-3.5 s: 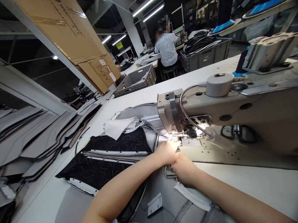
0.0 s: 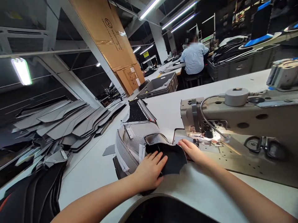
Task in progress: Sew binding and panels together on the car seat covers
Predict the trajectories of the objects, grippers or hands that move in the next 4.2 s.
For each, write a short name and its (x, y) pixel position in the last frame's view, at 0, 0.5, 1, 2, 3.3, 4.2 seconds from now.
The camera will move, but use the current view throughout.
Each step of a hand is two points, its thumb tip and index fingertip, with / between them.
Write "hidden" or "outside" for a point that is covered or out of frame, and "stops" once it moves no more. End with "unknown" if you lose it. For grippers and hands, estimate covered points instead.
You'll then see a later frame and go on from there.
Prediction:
grey and black car seat cover: (144, 146) (148, 136) (153, 141) (145, 143) (147, 149) (147, 151)
left hand: (164, 175)/(166, 157) (182, 151)/(175, 154) (188, 175)/(186, 167) (131, 132)/(127, 128) (140, 146)/(138, 145) (148, 152)/(148, 153)
right hand: (180, 143)/(178, 149) (160, 180)/(155, 170) (166, 164)/(160, 161) (173, 167)/(160, 168) (165, 153)/(166, 154) (155, 168)/(155, 170)

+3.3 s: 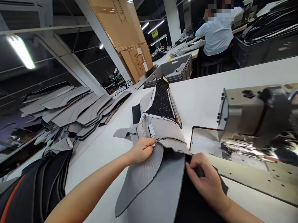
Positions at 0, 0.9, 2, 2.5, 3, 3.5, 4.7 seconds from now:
grey and black car seat cover: (161, 155) (158, 153) (159, 155) (158, 139) (157, 147) (154, 147) (162, 144)
left hand: (150, 149)/(148, 148) (159, 155)/(160, 158) (159, 152)/(157, 153) (159, 142)/(160, 145) (150, 142)/(148, 145) (144, 137)/(145, 140) (159, 147)/(163, 136)
right hand: (186, 165)/(190, 169) (167, 175)/(167, 177) (183, 197)/(170, 198) (165, 161)/(164, 154) (174, 147)/(177, 141) (171, 148)/(169, 145) (177, 146)/(179, 139)

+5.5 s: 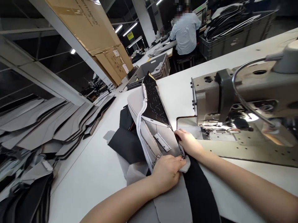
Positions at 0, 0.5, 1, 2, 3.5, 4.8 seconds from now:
grey and black car seat cover: (158, 155) (167, 135) (174, 136) (174, 134) (175, 141) (180, 136)
left hand: (176, 169)/(186, 162) (186, 137)/(194, 137) (203, 141)/(207, 140) (204, 139)/(208, 139) (207, 139)/(206, 139) (192, 154)/(202, 137)
right hand: (180, 139)/(175, 138) (214, 175)/(193, 166) (210, 169)/(203, 161) (207, 167)/(203, 162) (219, 165)/(208, 165) (208, 192)/(192, 180)

